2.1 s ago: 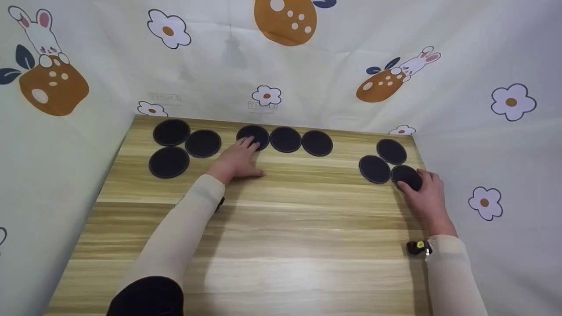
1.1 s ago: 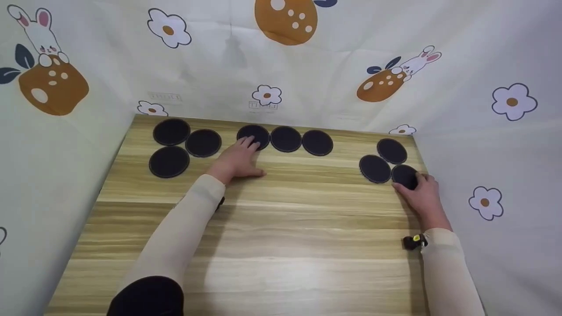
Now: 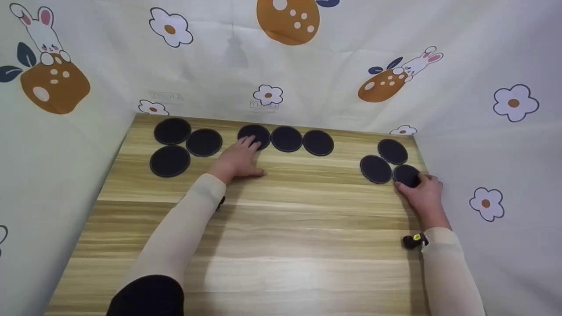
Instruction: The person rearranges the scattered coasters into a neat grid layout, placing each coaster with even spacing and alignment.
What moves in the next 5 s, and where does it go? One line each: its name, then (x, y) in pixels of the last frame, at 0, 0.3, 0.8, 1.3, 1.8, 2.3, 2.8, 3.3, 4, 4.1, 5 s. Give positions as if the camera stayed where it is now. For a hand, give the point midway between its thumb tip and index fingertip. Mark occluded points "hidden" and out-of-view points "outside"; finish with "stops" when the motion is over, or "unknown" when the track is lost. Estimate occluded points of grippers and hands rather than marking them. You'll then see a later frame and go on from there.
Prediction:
round black coaster: (407, 177) (410, 175) (406, 173) (395, 170) (378, 168) (362, 168) (347, 170) (333, 170) (323, 170) stops
right hand: (405, 183) (407, 180) (403, 178) (393, 175) (375, 173) (359, 173) (343, 174) (329, 174) (319, 173) stops

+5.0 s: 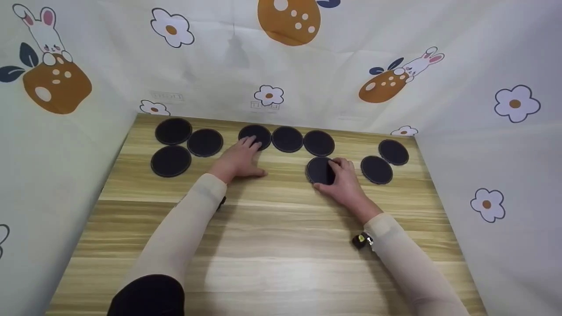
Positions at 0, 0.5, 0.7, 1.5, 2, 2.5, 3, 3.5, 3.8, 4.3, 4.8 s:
right hand: (318, 175) (317, 174) (317, 174) (318, 174) (324, 173) (343, 173) (364, 172) (375, 172) (376, 172) (379, 171) (374, 172)

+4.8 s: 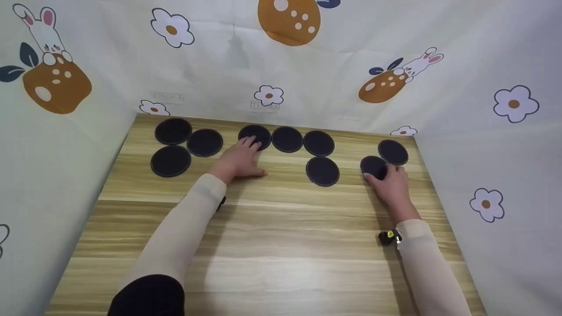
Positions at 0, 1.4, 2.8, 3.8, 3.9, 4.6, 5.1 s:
round black coaster: (376, 169) (376, 169) (344, 163) (311, 163) (308, 163) (293, 165) (289, 165)
right hand: (373, 172) (371, 172) (340, 166) (308, 167) (304, 168) (289, 169) (284, 169)

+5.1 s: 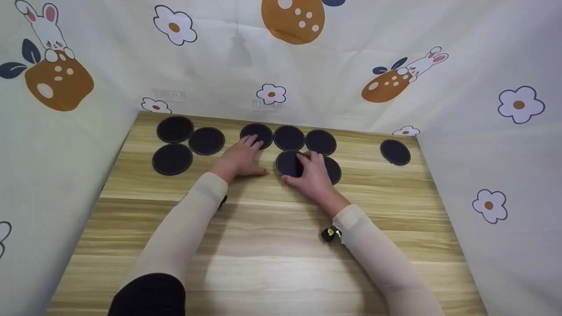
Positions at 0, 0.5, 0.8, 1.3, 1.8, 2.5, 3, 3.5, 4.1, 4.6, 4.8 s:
right hand: (286, 168) (284, 168) (283, 170) (282, 169) (283, 169) (290, 168) (313, 168) (323, 169) (331, 172) (319, 165) (317, 164)

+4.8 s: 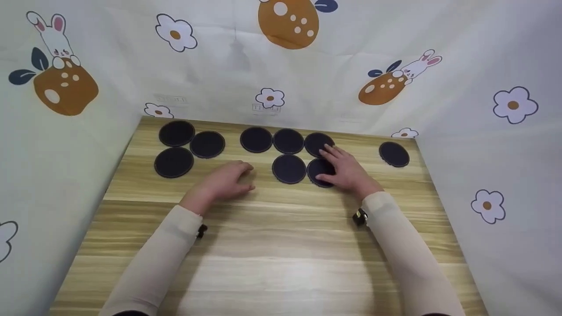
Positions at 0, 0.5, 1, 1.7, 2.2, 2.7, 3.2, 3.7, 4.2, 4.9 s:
round black coaster: (174, 162) (174, 162) (174, 162) (175, 161) (175, 161) (178, 160) (195, 158) (215, 158) (233, 162) (250, 165)
left hand: (250, 179) (234, 175) (196, 159) (178, 160) (177, 164) (179, 163) (194, 161) (214, 161) (231, 165) (249, 168)

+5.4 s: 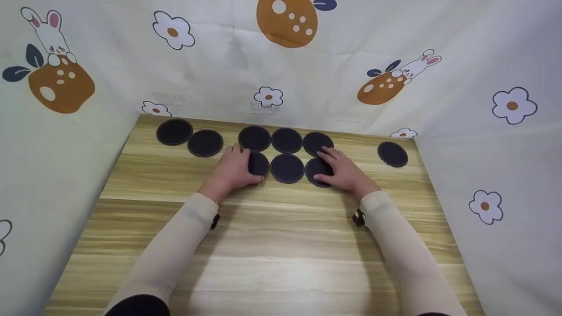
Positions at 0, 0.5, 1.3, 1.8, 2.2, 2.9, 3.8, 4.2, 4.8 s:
left hand: (252, 167) (254, 167) (253, 168) (253, 166) (241, 159) (204, 148) stops

